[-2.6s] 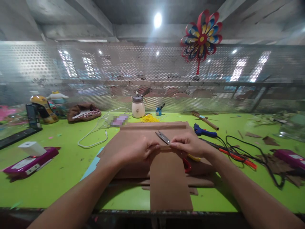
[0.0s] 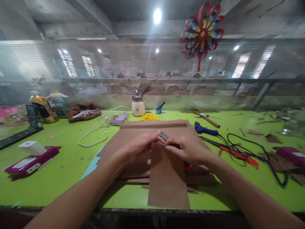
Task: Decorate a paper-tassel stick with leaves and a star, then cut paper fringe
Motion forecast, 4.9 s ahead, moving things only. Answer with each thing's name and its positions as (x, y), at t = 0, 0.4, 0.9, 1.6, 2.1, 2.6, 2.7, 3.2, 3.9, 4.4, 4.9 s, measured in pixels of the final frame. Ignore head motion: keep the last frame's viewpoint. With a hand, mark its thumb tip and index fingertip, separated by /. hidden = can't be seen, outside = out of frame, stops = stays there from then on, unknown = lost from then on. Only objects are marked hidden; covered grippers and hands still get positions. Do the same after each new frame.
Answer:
brown paper strip: (168, 174) (165, 167) (166, 165) (142, 179) (151, 169) (156, 168) (157, 172) (161, 176) (159, 173) (158, 172) (157, 175)
scissors with yellow and orange handles: (166, 138) (166, 138) (166, 138) (170, 152) (181, 149) (185, 142) (189, 142) stops
left hand: (160, 136)/(166, 145) (161, 144)/(163, 146) (160, 141)/(166, 139) (143, 153)/(143, 154) (145, 150)/(143, 152) (153, 151)/(149, 153) (152, 151)/(152, 153) (152, 152)/(152, 154) (148, 152)/(148, 155) (154, 146)/(149, 153) (157, 149)/(153, 156)
right hand: (169, 148)/(165, 151) (171, 144)/(165, 139) (170, 142)/(164, 138) (167, 155)/(163, 150) (187, 153)/(184, 151) (179, 145)/(176, 142) (163, 150)/(160, 149) (162, 153)/(163, 155) (170, 154)/(169, 158) (167, 155)/(166, 156) (167, 151)/(167, 155)

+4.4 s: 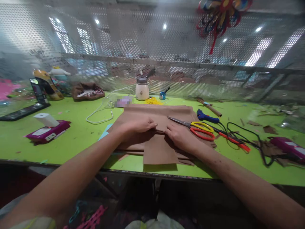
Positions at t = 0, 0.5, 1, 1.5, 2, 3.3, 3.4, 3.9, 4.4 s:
brown paper strip: (159, 148) (158, 150) (160, 153) (162, 152) (165, 151) (179, 139) (169, 148) (162, 151) (164, 150)
left hand: (157, 126)/(152, 133) (160, 129)/(155, 135) (161, 130)/(163, 134) (162, 131)/(164, 133) (158, 131)/(155, 135) unknown

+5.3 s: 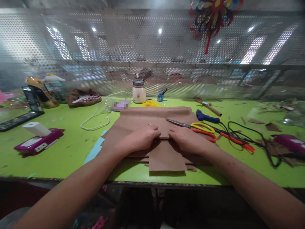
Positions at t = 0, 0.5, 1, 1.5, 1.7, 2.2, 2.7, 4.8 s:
brown paper strip: (166, 155) (162, 156) (162, 157) (163, 155) (162, 155) (161, 154) (162, 153) (159, 153)
left hand: (158, 139)/(156, 141) (161, 130)/(152, 139) (163, 135)/(162, 140) (162, 136)/(165, 136) (160, 136)/(162, 137) (160, 134)/(160, 137) (157, 135)/(158, 138) (155, 116)/(160, 126)
right hand: (174, 140)/(173, 141) (171, 134)/(171, 139) (168, 137)/(164, 134) (167, 135)/(167, 137) (167, 135)/(168, 137) (168, 135)/(165, 138) (169, 135)/(171, 141) (170, 130)/(163, 134)

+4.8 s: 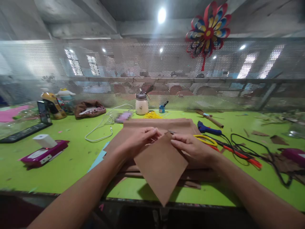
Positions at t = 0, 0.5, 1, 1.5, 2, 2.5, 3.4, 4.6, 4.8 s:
brown paper strip: (162, 167) (166, 169) (164, 165) (165, 165) (165, 165) (165, 166) (165, 166) (170, 166) (170, 164)
left hand: (157, 129)/(163, 138) (161, 147)/(163, 148) (158, 149)/(158, 150) (159, 150)/(157, 152) (156, 150)/(156, 153) (155, 151)/(154, 154) (162, 146)/(156, 154) (166, 146)/(166, 150) (167, 145)/(168, 148)
right hand: (172, 143)/(165, 147) (166, 147)/(165, 149) (168, 151)/(167, 152) unknown

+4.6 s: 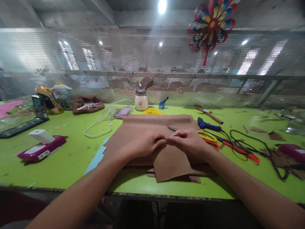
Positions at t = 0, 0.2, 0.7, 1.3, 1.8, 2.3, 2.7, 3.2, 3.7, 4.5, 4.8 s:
brown paper strip: (171, 161) (171, 159) (172, 161) (172, 156) (175, 157) (161, 143) (167, 166) (166, 160) (166, 158) (168, 161) (164, 160)
left hand: (167, 142)/(167, 145) (168, 140)/(169, 144) (168, 143)/(165, 147) (165, 136)/(165, 142) (164, 134)/(161, 145) unknown
right hand: (171, 139)/(170, 143) (172, 138)/(170, 141) (172, 141)/(168, 144) (177, 133)/(178, 137) (179, 138)/(171, 127) (177, 138)/(170, 139) (167, 146)/(166, 149) (169, 146)/(169, 147) (169, 146)/(170, 149) (176, 150)/(174, 151) (174, 146)/(172, 149)

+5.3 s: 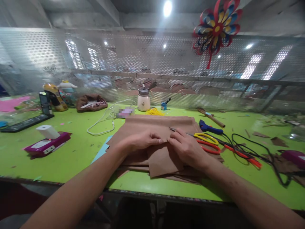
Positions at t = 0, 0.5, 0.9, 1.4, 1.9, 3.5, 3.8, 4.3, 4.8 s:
brown paper strip: (164, 160) (166, 159) (168, 156) (169, 156) (168, 156) (165, 146) (167, 156) stops
left hand: (166, 142)/(163, 150) (167, 144)/(171, 147) (167, 142)/(169, 144) (167, 142)/(165, 145) (167, 141)/(168, 145) (160, 126)/(162, 131) (165, 136)/(165, 139) (164, 146)/(163, 147) (162, 145)/(162, 149)
right hand: (173, 144)/(170, 146) (171, 139)/(169, 144) (173, 138)/(172, 145) (174, 141)/(170, 142) (173, 142)/(169, 145) (176, 140)/(170, 139) (169, 142)/(170, 146) (170, 147)/(168, 148) (178, 147)/(178, 151)

